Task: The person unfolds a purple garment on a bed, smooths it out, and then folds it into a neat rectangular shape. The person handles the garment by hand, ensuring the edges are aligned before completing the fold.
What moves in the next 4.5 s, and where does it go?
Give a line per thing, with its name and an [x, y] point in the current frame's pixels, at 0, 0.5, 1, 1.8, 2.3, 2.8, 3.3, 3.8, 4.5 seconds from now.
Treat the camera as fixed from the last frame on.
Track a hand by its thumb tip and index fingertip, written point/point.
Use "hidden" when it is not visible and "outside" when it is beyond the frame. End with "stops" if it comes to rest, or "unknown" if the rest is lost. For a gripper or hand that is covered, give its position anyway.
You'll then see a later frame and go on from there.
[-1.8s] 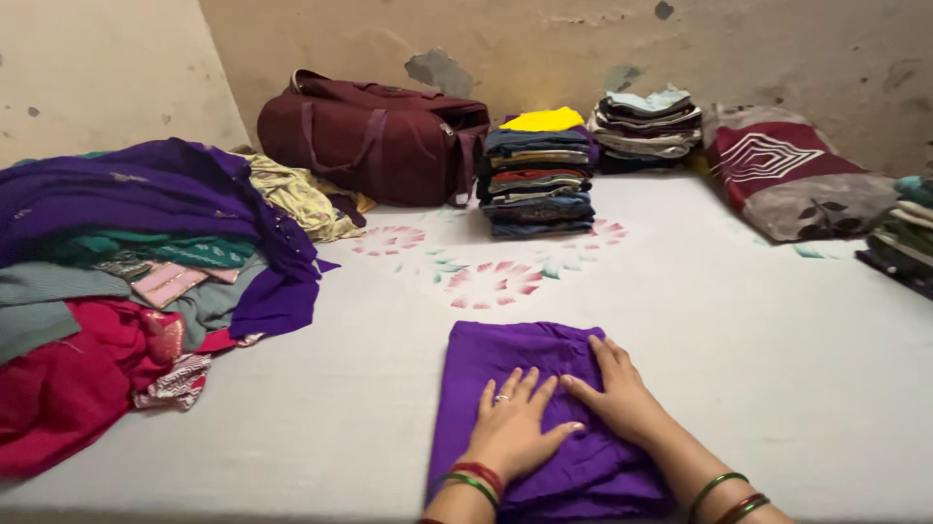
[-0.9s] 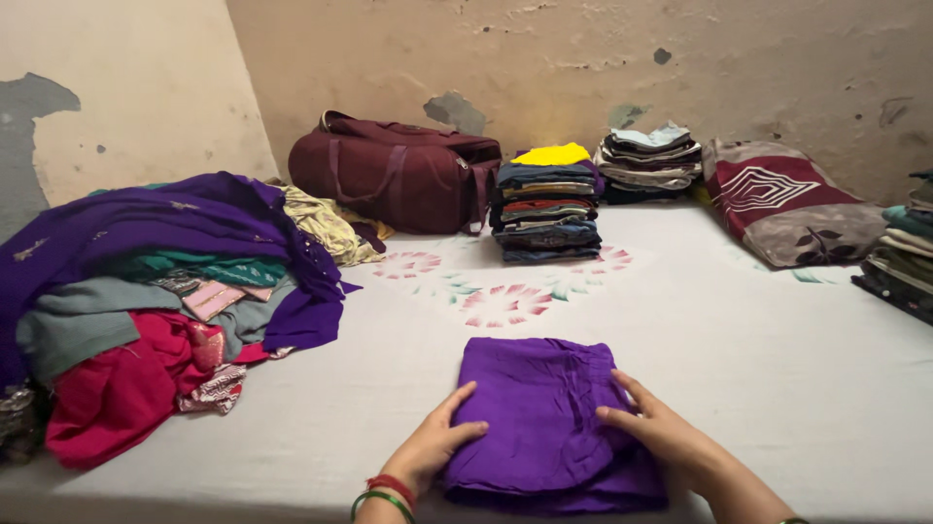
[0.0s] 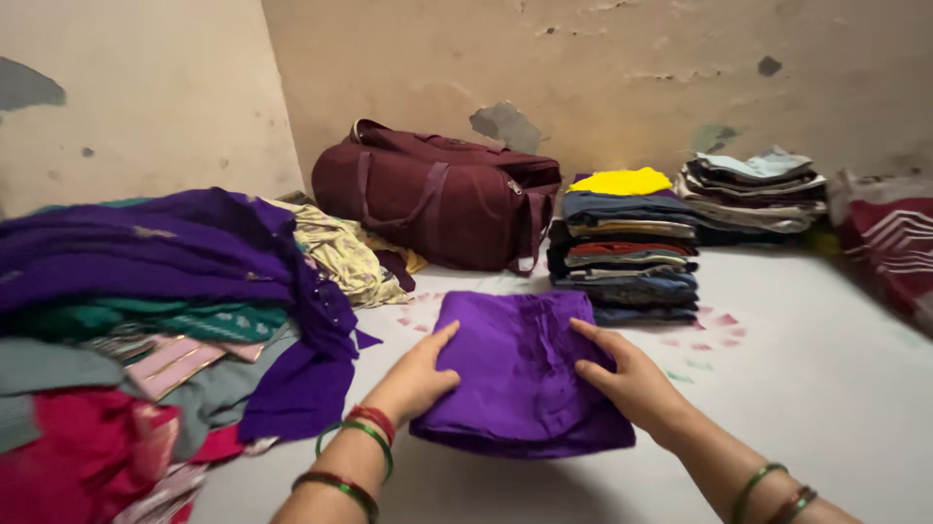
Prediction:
folded purple trousers: [520, 371] [490, 304] [486, 313] stops
purple embroidered kurta: [168, 250] [168, 250] [168, 250] [122, 262] [198, 468] outside outside outside outside
left hand: [455, 379]/[456, 322] [452, 353]/[438, 325] [410, 379]/[402, 348] [475, 434]/[469, 420] outside outside outside [578, 465]/[596, 482] [393, 348]/[402, 340]
right hand: [577, 366]/[570, 322] [545, 330]/[557, 306] [543, 380]/[560, 364] [466, 469]/[474, 428] [657, 477]/[607, 464] outside outside outside outside

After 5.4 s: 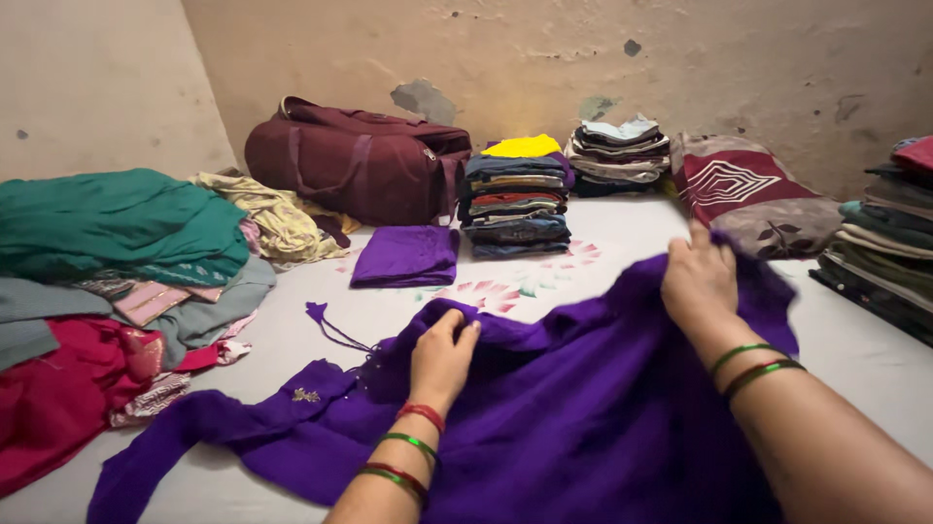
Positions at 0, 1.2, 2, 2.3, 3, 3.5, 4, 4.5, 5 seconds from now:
purple embroidered kurta: [561, 422] [478, 384] [472, 378] [483, 362] [493, 391] [466, 399] [428, 371] [406, 343] [442, 334]
left hand: [477, 322]/[465, 326] [308, 355]/[305, 355] [369, 333]/[364, 337] [372, 335]/[379, 359] [407, 389]/[401, 360] [339, 363]/[325, 352] [272, 390]/[262, 384] [248, 385]/[224, 375] [242, 387]/[230, 372]
right hand: [678, 263]/[677, 249] [514, 340]/[519, 336] [466, 318]/[472, 316] [448, 412]/[450, 414] [444, 371]/[448, 348] [428, 375]/[422, 354] [415, 247]/[403, 239] [360, 275]/[342, 245] [403, 355]/[392, 329]

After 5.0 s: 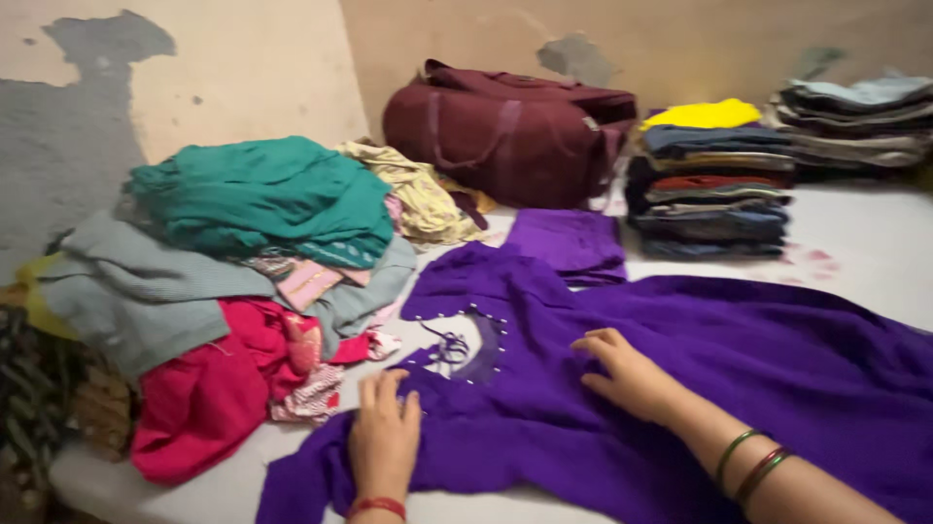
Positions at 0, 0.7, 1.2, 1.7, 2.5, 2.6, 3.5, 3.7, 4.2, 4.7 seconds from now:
purple embroidered kurta: [685, 381] [819, 452] [898, 495] [902, 479] outside outside [908, 355] outside outside outside
left hand: [415, 396]/[403, 376] [735, 449]/[722, 437] outside outside [860, 500]/[840, 483] [870, 411]/[858, 395] outside outside outside outside
right hand: [586, 380]/[573, 346] [907, 443]/[889, 415] outside outside outside outside outside outside outside outside

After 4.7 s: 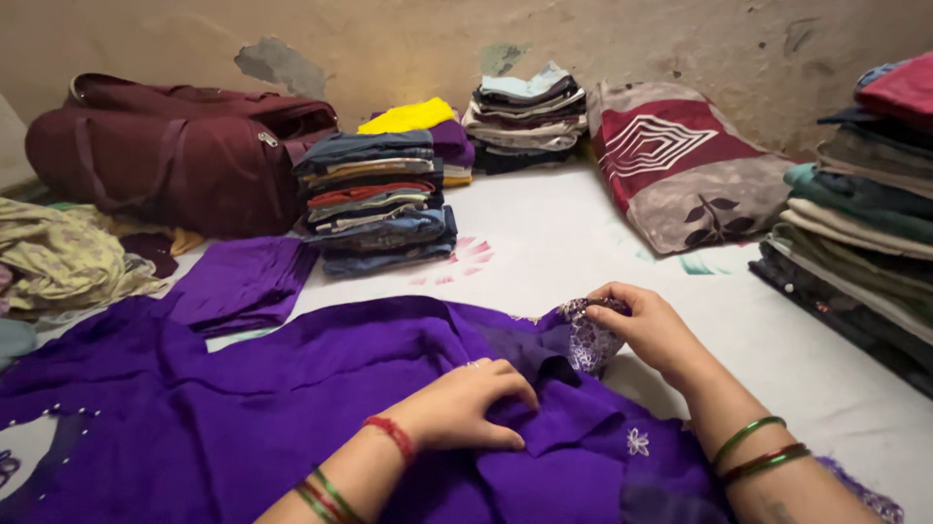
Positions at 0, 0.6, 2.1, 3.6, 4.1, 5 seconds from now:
purple embroidered kurta: [343, 415] [348, 426] [360, 359] [269, 493] outside outside
left hand: [514, 440]/[525, 406] [529, 406]/[536, 398] [351, 327]/[340, 326] outside/[522, 482] outside/[525, 516] outside
right hand: [589, 313]/[583, 311] [588, 312]/[578, 313] [682, 212]/[692, 196] [758, 447]/[783, 440] outside outside

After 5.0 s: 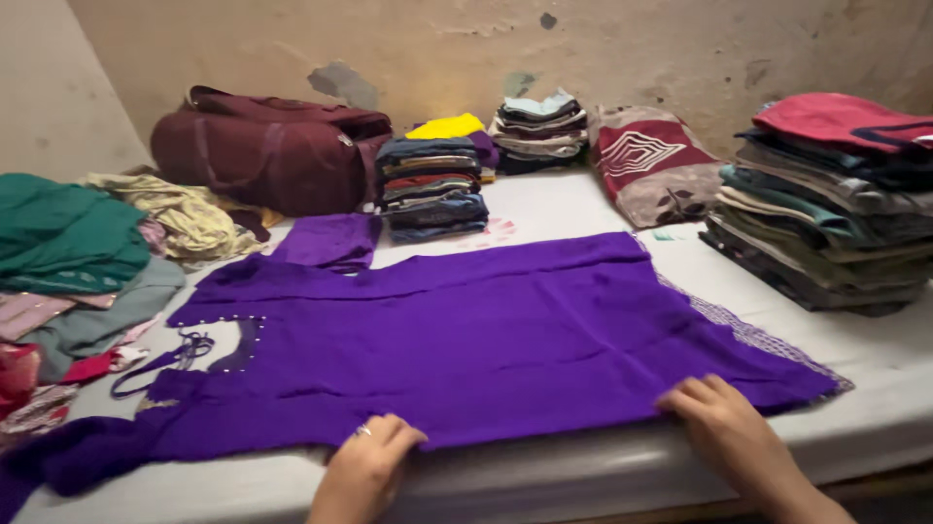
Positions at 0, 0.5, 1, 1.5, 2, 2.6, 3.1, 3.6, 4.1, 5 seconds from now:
purple embroidered kurta: [452, 346] [426, 340] [415, 333] [411, 326] [418, 325] [418, 328] [358, 326] [344, 328] [370, 331] [388, 318]
left hand: [398, 455]/[416, 435] [268, 438]/[263, 414] [192, 464]/[195, 441] [94, 441]/[50, 424] outside [112, 416]/[91, 421] [126, 386]/[97, 380] [105, 390]/[86, 371] [113, 388]/[97, 368] [186, 317]/[187, 315]
right hand: [688, 418]/[659, 401] [494, 441]/[462, 409] [401, 438]/[394, 417] [321, 408]/[322, 375] [330, 407]/[329, 376] [334, 405]/[333, 376] [217, 331]/[219, 324] [141, 344]/[141, 348] [325, 266]/[331, 253] [341, 281]/[343, 271]

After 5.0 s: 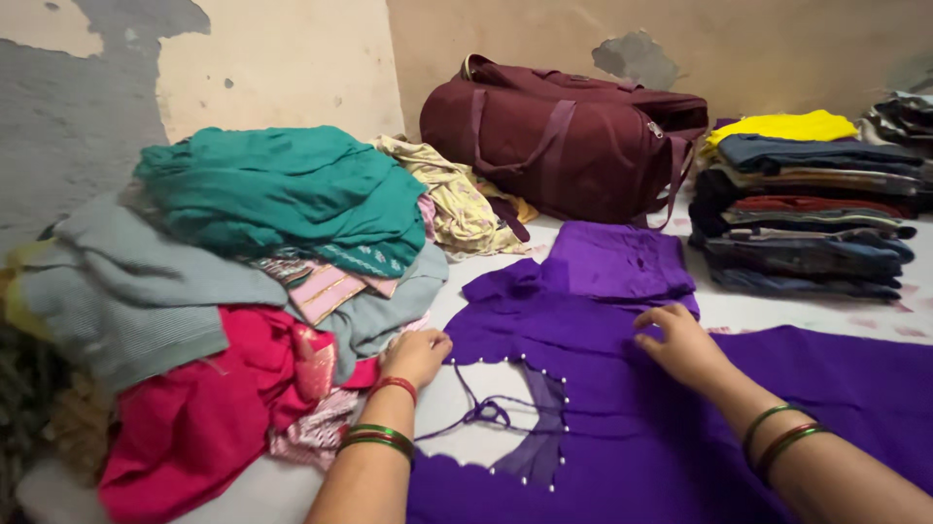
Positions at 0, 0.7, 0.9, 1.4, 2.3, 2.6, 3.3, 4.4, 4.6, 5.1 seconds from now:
purple embroidered kurta: [729, 429] [722, 425] [728, 438] [786, 475] outside outside outside outside outside [830, 510]
left hand: [448, 342]/[445, 338] [453, 325]/[470, 312] [444, 323]/[459, 300] [391, 453]/[350, 440] outside outside outside outside outside outside
right hand: [638, 341]/[640, 325] [641, 343]/[637, 330] [640, 369]/[635, 328] [638, 499]/[621, 460] outside outside outside outside outside outside

